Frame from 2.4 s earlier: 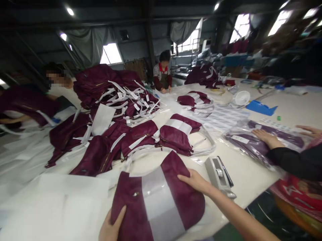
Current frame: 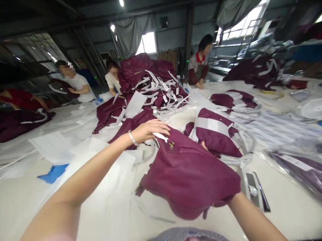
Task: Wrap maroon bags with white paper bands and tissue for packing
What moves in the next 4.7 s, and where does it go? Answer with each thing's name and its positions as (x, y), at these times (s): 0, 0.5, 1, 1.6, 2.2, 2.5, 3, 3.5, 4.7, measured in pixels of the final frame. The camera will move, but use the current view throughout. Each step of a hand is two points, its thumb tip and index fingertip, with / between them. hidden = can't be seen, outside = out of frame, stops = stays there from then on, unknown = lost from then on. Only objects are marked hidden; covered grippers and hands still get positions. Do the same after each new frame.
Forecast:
maroon bag with hang tag: (187, 174) (175, 189) (177, 189) (164, 195) (155, 226) (152, 233) (154, 236) outside (177, 206)
small white wrapping sheet: hidden hidden hidden hidden hidden hidden (148, 186) (145, 170) (180, 170)
left hand: (161, 135)/(169, 134) (138, 154)/(141, 149) (147, 166)/(145, 165) (149, 175)/(148, 165) (143, 196)/(148, 191) (136, 193)/(142, 185) (142, 198)/(139, 195) (146, 169)/(150, 163) (179, 175)/(176, 164)

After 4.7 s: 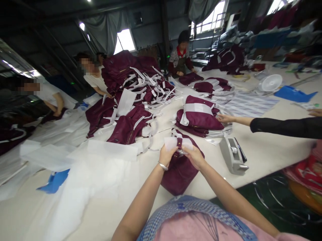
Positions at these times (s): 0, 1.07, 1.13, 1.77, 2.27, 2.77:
maroon bag with hang tag: (180, 167) (186, 163) (183, 171) (185, 180) (188, 183) (193, 165)
small white wrapping sheet: (178, 143) (182, 125) (178, 131) (185, 140) (193, 143) (197, 140)
left hand: (178, 147)/(174, 141) (180, 141)/(180, 144) (181, 145)/(181, 148) (191, 154)/(186, 149) (198, 157)/(191, 152) (199, 142)/(196, 139)

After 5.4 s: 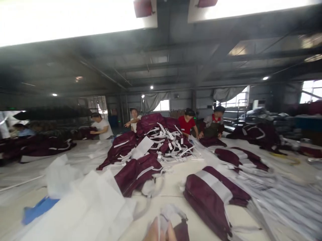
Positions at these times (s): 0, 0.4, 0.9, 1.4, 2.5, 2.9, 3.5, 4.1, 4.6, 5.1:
maroon bag with hang tag: hidden outside (177, 227) outside outside outside outside outside outside outside
small white wrapping sheet: hidden (162, 228) (158, 222) outside (148, 239) (149, 237) (151, 239) outside (157, 237) outside

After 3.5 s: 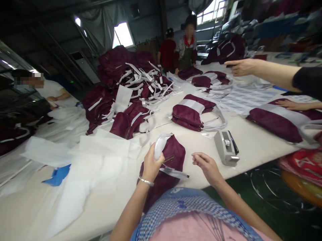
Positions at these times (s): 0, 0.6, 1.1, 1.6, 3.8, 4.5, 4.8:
maroon bag with hang tag: (165, 169) (159, 174) (178, 146) (176, 151) (166, 170) (158, 177) (158, 177)
right hand: (197, 158)/(195, 157) (162, 150)/(162, 154) (162, 151)/(160, 147) (166, 151)/(161, 142) unknown

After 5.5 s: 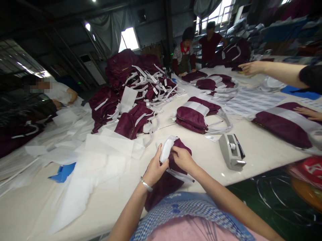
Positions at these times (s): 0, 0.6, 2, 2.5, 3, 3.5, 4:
maroon bag with hang tag: (169, 173) (169, 165) (167, 159) (144, 143) (148, 151) (168, 170) (168, 167)
small white wrapping sheet: (166, 150) (131, 136) hidden hidden hidden hidden hidden
small white wrapping sheet: hidden hidden hidden hidden (137, 139) (145, 139) (148, 135)
left hand: (166, 160)/(159, 144) (136, 142)/(129, 134) (118, 166)/(119, 161) unknown
right hand: (173, 153)/(168, 151) (186, 142)/(187, 133) (171, 128)/(170, 124) (145, 132)/(146, 136) (142, 140)/(142, 141) (149, 138)/(150, 133) unknown

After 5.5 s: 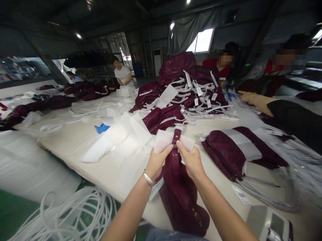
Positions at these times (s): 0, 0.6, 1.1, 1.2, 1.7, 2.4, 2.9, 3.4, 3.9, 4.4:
maroon bag with hang tag: (180, 193) (185, 198) (190, 209) (189, 211) (187, 210) (188, 209) (191, 216) (188, 217) (173, 210) (172, 191)
small white wrapping sheet: (174, 141) (170, 149) (169, 151) (168, 153) (171, 154) (172, 157) (173, 158) (175, 163) (161, 159) (156, 156)
left hand: (172, 146)/(172, 141) (167, 152)/(168, 149) (172, 159)/(172, 151) (172, 160)/(171, 152) (171, 162)/(171, 154) (172, 165)/(174, 156) (171, 172)/(168, 154) (172, 177)/(168, 154) (162, 167)/(157, 150) (157, 163)/(157, 150)
right hand: (178, 142)/(177, 138) (183, 149)/(176, 141) (172, 149)/(172, 144) (172, 150)/(172, 146) (173, 157)/(174, 157) (175, 157)/(174, 158) (172, 161)/(172, 162) (174, 165)/(170, 159) (164, 163)/(164, 162) (246, 221)/(246, 214)

